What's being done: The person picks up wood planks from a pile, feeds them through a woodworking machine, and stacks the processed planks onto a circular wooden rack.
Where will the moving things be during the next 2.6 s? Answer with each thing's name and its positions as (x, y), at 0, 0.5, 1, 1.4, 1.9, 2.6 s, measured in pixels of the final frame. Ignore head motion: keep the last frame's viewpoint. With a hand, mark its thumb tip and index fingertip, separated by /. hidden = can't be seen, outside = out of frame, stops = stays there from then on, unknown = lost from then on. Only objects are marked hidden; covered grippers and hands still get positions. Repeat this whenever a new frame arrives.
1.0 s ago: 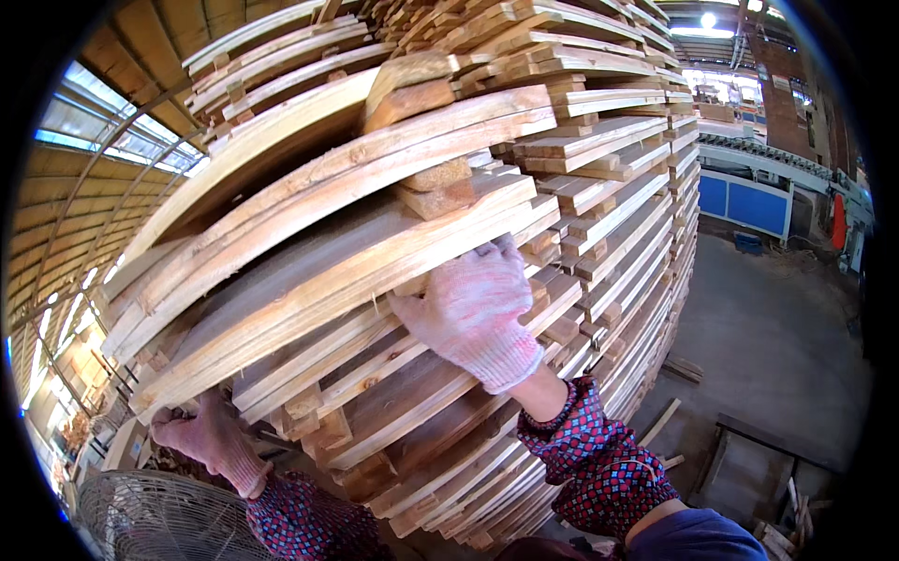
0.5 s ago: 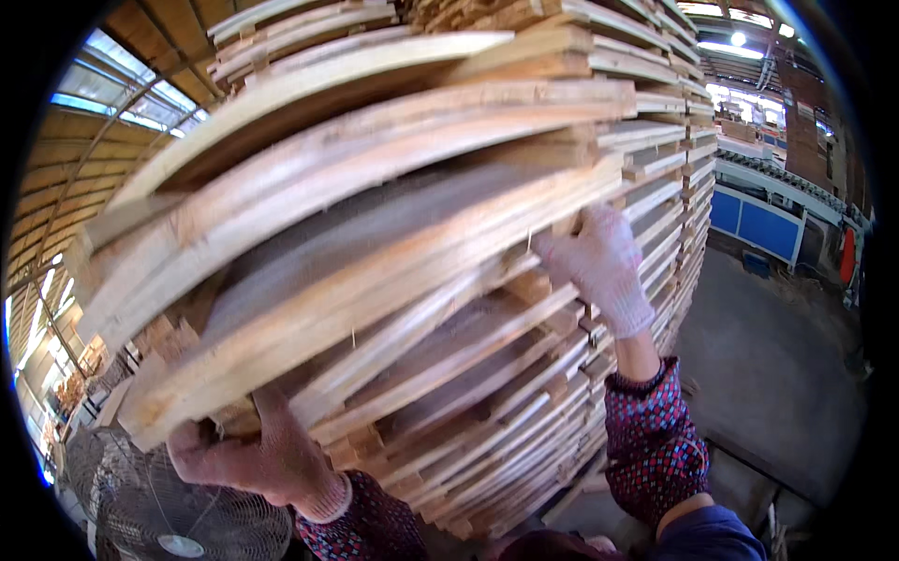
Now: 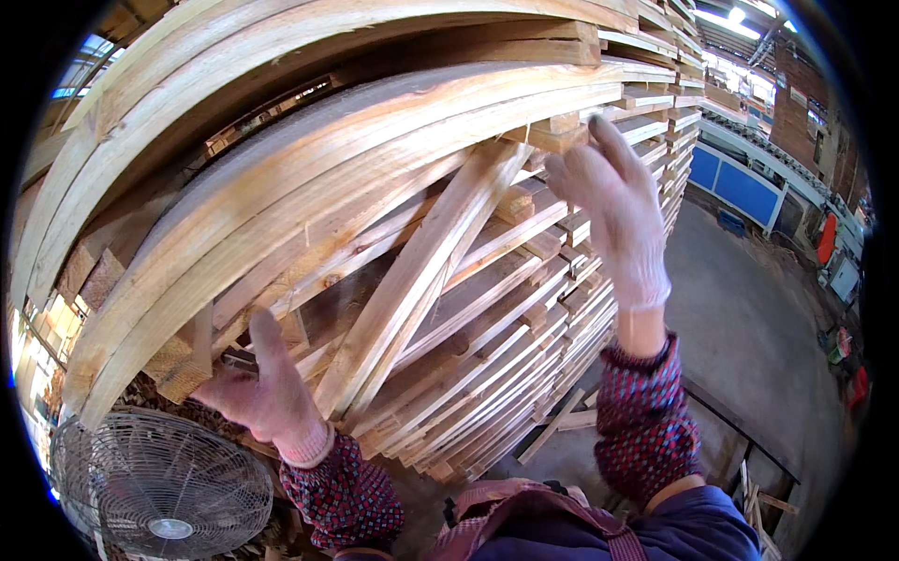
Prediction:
bundle of long wood planks with spacers: (316, 147) (328, 114) (328, 114) (328, 114) (319, 139) (265, 153)
pair of short pale wood planks: (421, 273) (488, 261) (172, 187) hidden hidden hidden
left hand: (248, 315)/(171, 334) (357, 386)/(347, 347) unknown
right hand: (564, 152)/(560, 134) (492, 258)/(470, 294) (539, 24)/(522, 19) (605, 161)/(564, 171) (506, 107)/(458, 113) (501, 104)/(462, 113)

